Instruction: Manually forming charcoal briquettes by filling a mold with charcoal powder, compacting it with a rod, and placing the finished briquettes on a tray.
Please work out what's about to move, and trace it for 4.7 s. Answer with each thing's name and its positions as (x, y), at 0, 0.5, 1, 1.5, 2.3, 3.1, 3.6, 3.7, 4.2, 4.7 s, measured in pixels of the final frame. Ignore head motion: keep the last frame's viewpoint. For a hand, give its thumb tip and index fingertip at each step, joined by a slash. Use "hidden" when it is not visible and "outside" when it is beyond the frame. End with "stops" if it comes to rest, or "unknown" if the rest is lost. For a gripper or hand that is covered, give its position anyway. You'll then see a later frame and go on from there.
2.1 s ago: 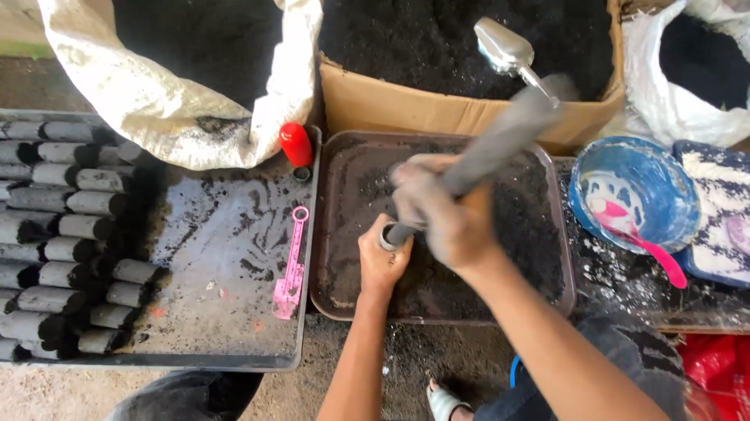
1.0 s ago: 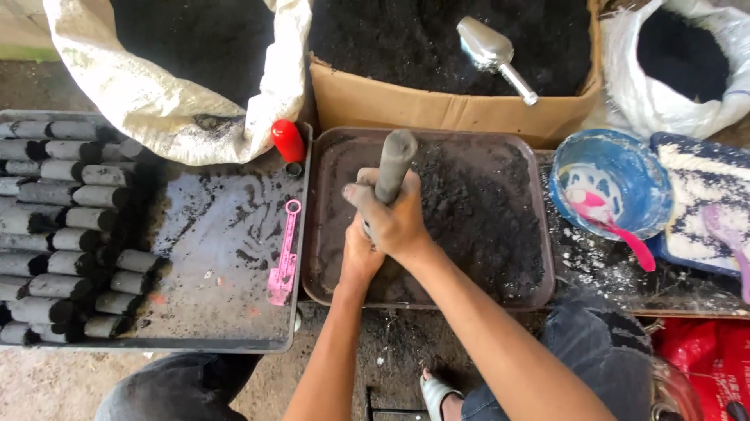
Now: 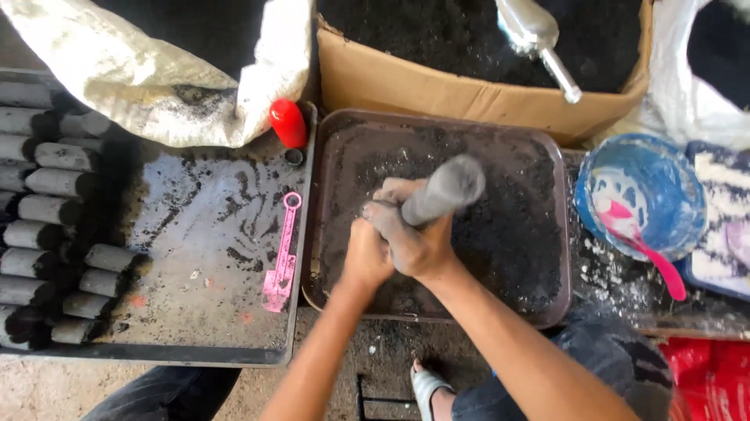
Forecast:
dark tamping rod: (422, 205) (407, 200) (422, 210) (438, 133) (433, 234) (383, 179) (435, 225) (438, 182) (384, 143) (429, 221)
metal tube mold: hidden hidden hidden (384, 232) hidden (369, 233) (378, 236) (382, 234) (375, 224) (377, 238)
left hand: (392, 214)/(372, 189) (402, 229)/(391, 211) (406, 230)/(393, 242) (402, 225)/(386, 241) (385, 219)/(389, 230) (397, 228)/(381, 239) (393, 239)/(380, 217) (398, 229)/(391, 235) (396, 223)/(381, 235) (399, 229)/(382, 219)
right hand: (367, 201)/(390, 239) (354, 190)/(381, 231) (367, 206)/(392, 237) (386, 155)/(395, 179) (373, 218)/(401, 254) (338, 205)/(372, 227) (372, 224)/(396, 253) (375, 192)/(404, 225) (339, 177)/(348, 189) (368, 215)/(398, 245)

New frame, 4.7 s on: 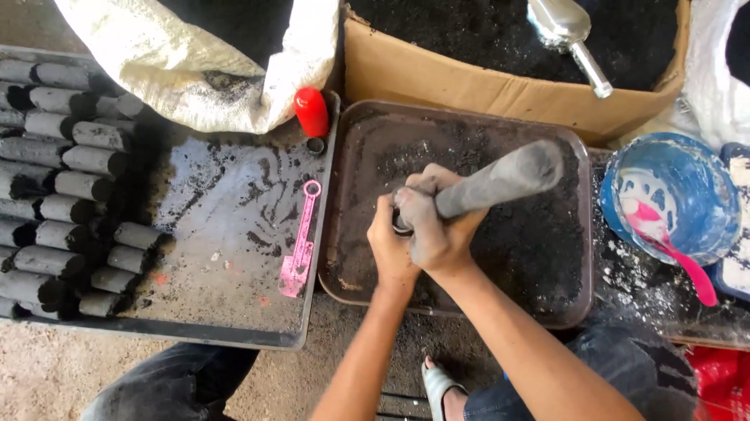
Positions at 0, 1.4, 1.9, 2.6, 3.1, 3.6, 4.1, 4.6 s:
dark tamping rod: (459, 196) (446, 187) (392, 156) (503, 213) (666, 292) (691, 294) (697, 278) (504, 230)
metal tube mold: (401, 222) (396, 216) (398, 220) (400, 225) (407, 259) (401, 224) (420, 216) (419, 249)
left hand: (423, 214)/(406, 204) (421, 209)/(406, 223) (420, 198)/(410, 205) (423, 230)/(411, 210) (435, 247)/(427, 238) (385, 202)/(409, 213) (429, 204)/(430, 194) (444, 250)/(423, 232)
right hand: (399, 189)/(427, 220) (398, 183)/(425, 223) (347, 186)/(397, 201) (452, 198)/(479, 233) (736, 285)/(731, 306) (661, 267)/(666, 296) (689, 254)/(681, 284) (514, 265)/(495, 244)

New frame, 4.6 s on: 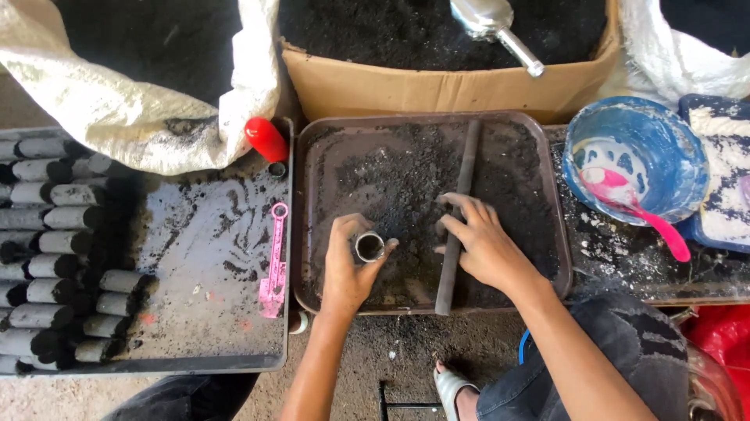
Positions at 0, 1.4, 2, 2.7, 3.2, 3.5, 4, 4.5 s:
dark tamping rod: (458, 216) (438, 210) (438, 210) (441, 214) (459, 214) (471, 216) (412, 288) (404, 297)
metal tube mold: (368, 247) (348, 240) (369, 242) (355, 280) (344, 269) (348, 271) (345, 158) (351, 194)
left hand: (394, 245)/(368, 231) (373, 247)/(352, 223) (352, 257)/(340, 230) (346, 250)/(357, 256) (332, 248)/(349, 257) (335, 244)/(353, 250) (317, 124)/(342, 132) (335, 158)/(362, 166)
right hand: (470, 248)/(448, 231) (367, 264)/(378, 263) (398, 272)/(390, 277) (403, 285)/(443, 251) (449, 254)/(445, 250) (453, 231)/(453, 251) (432, 361)/(428, 350) (421, 352)/(430, 343)

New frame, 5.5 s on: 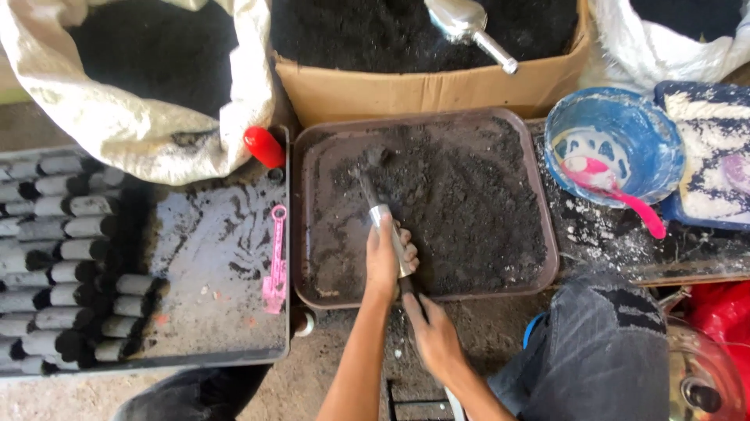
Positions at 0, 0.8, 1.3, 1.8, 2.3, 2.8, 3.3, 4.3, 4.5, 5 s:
dark tamping rod: (396, 260) (429, 255) (469, 201) (462, 195) stops
metal tube mold: (393, 241) (326, 179) (338, 264) (337, 229) (350, 229) (348, 224) (347, 225) (382, 239) stops
pressed charcoal lump: (377, 157) (377, 157) (377, 157) (373, 159) hidden hidden hidden (395, 227) (398, 230) (387, 230)
left hand: (387, 214)/(395, 229) (329, 159)/(304, 141) (332, 286)/(330, 256) (343, 241)/(342, 221) (369, 242)/(359, 228) (364, 231)/(358, 223) (363, 233)/(359, 223) (381, 256)/(377, 238) stops
right hand: (408, 292)/(421, 294) (445, 306)/(436, 313) (482, 218)/(493, 205) (370, 172)/(371, 153) (446, 183)/(455, 221) (433, 176)/(429, 193) (430, 169)/(441, 205) (390, 232)/(384, 216) (393, 238)/(383, 214) (386, 236)/(378, 215)

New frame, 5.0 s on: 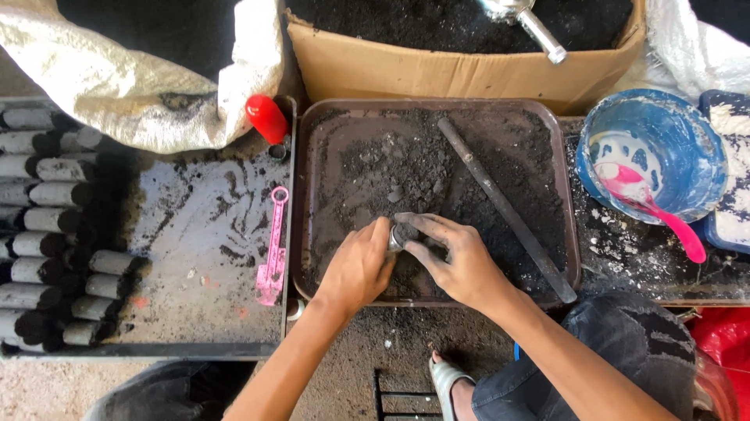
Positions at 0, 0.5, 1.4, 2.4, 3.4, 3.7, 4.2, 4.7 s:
metal tube mold: (395, 239) (385, 237) (305, 197) (366, 218) (378, 232) (377, 230) (371, 234) (371, 234)
pressed charcoal lump: (407, 233) hidden hidden (421, 202) (397, 220) hidden hidden hidden
left hand: (392, 259)/(388, 241) (389, 253)/(384, 237) (334, 198)/(321, 184) (397, 224)/(373, 206) (401, 233)/(392, 216) (397, 229)/(391, 222) (391, 229)/(384, 226) (393, 230)/(385, 225)
right hand: (408, 242)/(399, 216) (393, 246)/(380, 223) (401, 243)/(389, 231) (420, 212)/(424, 188) (400, 229)/(396, 205) (382, 236)/(376, 226) (433, 227)/(447, 178) (421, 228)/(421, 208)

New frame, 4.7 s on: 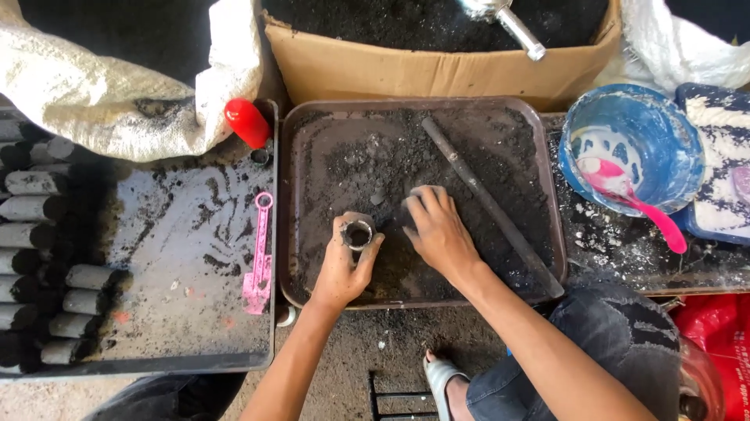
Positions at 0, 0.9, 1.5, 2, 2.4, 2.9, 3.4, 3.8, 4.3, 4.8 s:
pressed charcoal lump: hidden (445, 193) (434, 204) (432, 210) (430, 215) (409, 240) (369, 225) (377, 223) (386, 221) (396, 219)
left hand: (378, 231)/(370, 226) (378, 232)/(371, 224) (374, 230)/(366, 221) (377, 231)/(378, 229) (377, 231)/(367, 213) (378, 231)/(366, 211) (373, 231)/(364, 212) (375, 236)/(362, 210) (380, 241)/(359, 208) (374, 236)/(366, 224)
right hand: (407, 227)/(407, 208) (424, 202)/(437, 200) (416, 213)/(423, 204) (461, 158)/(465, 198) (418, 197)/(407, 191) (383, 244)/(370, 216) (371, 241)/(358, 215) (364, 244)/(349, 235) (361, 244)/(348, 231) (374, 228)/(374, 213)

